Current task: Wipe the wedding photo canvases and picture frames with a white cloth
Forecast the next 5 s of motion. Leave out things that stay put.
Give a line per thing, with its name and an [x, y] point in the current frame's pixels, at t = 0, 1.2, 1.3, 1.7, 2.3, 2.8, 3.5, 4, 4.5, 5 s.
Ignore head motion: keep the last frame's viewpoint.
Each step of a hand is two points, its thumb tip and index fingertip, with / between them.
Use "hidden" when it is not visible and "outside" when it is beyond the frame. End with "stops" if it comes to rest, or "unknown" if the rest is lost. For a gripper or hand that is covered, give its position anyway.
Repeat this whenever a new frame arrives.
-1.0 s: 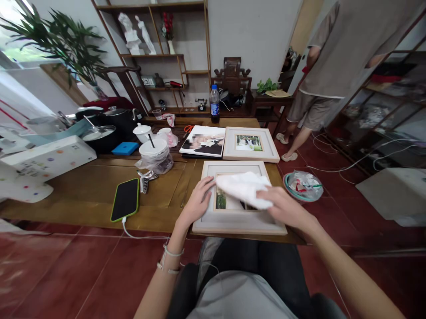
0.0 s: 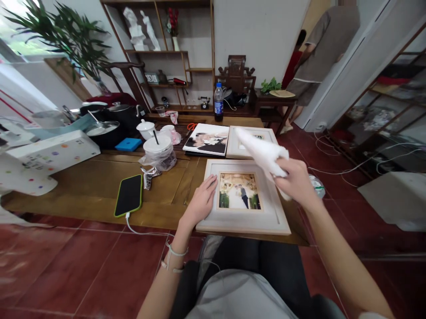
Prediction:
white cloth: [265, 156] [249, 190] [239, 206] [278, 207] [265, 168] [268, 199] [259, 166] [264, 219] [260, 162] [263, 218]
right hand: [276, 176]/[261, 171] [245, 216]/[238, 218] [227, 227]/[226, 230] [298, 237]/[279, 239] [269, 184]/[256, 177] [275, 222]/[255, 214] [259, 180]/[244, 170] [279, 254]/[249, 238] [263, 180]/[248, 169] [279, 248]/[244, 235]

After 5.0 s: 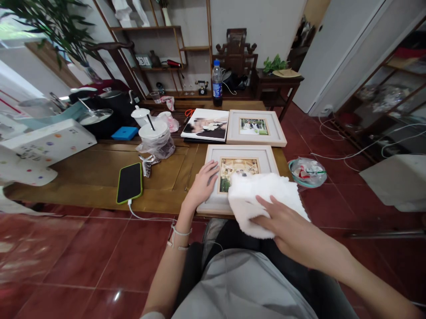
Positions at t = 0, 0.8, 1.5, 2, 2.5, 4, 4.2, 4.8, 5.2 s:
white cloth: [265, 200] [258, 164] [263, 163] [257, 163] [251, 188] [257, 157] [251, 147] [256, 193] [251, 108]
right hand: [282, 228]/[246, 217] [261, 185]/[241, 175] [270, 185]/[253, 169] [261, 183]/[241, 175] [278, 207]/[248, 194] [268, 175]/[247, 164] [252, 162]/[235, 157] [293, 203]/[269, 209] [249, 144]/[237, 144]

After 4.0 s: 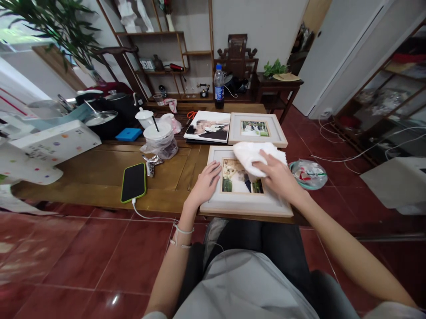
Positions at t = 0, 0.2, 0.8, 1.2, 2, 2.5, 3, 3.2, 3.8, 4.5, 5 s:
white cloth: [258, 158] [253, 148] [258, 192] [253, 111] [270, 152] [243, 190] [269, 190] [298, 162] [268, 162] [263, 150] [265, 182]
right hand: [269, 175]/[249, 165] [254, 163]/[237, 158] [294, 202]/[270, 207] [251, 145]/[239, 145] [288, 168]/[269, 163] [244, 214]/[230, 214] [289, 215]/[268, 213] [310, 183]/[297, 182] [269, 181]/[253, 176] [272, 173]/[254, 161] [270, 204]/[246, 193]

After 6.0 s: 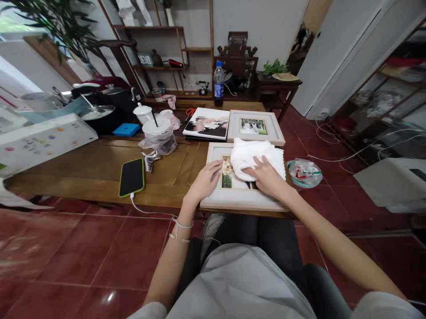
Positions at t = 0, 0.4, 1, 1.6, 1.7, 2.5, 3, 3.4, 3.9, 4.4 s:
white cloth: [257, 159] [259, 199] [267, 125] [255, 179] [258, 192] [233, 141] [274, 154] [241, 192] [271, 191] [320, 150]
right hand: [260, 177]/[242, 168] [276, 225]/[242, 212] [275, 153]/[259, 137] [267, 200]/[241, 192] [273, 215]/[242, 205] [241, 156]/[225, 153] [286, 169]/[263, 163] [239, 207]/[224, 206] [271, 208]/[256, 212] [327, 161]/[324, 158]

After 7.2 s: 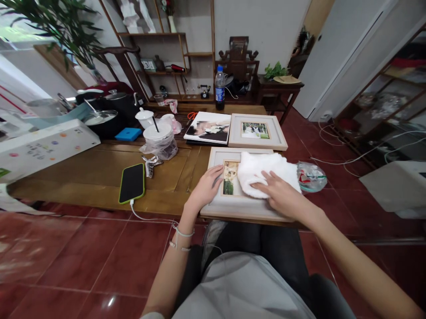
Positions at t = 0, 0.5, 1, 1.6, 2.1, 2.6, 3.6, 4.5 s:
white cloth: [266, 175] [267, 182] [262, 166] [266, 180] [255, 170] [259, 192] [266, 199] [261, 159]
right hand: [275, 195]/[250, 184] [281, 206]/[260, 188] [263, 185]/[243, 174] [277, 203]/[253, 186] [262, 189]/[239, 180] [282, 217]/[250, 202] [297, 201]/[270, 204] [275, 172]/[253, 170]

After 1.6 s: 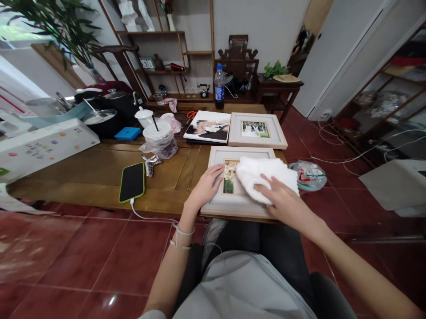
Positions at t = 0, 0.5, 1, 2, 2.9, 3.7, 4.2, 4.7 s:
white cloth: [266, 179] [255, 169] [259, 191] [266, 197] [261, 157] [265, 153] [269, 200] [241, 188]
right hand: [276, 202]/[253, 185] [262, 187]/[239, 179] [282, 215]/[250, 200] [297, 199]/[270, 202] [275, 171]/[253, 168] [269, 171]/[253, 161] [289, 225]/[257, 210] [236, 209]/[227, 206]

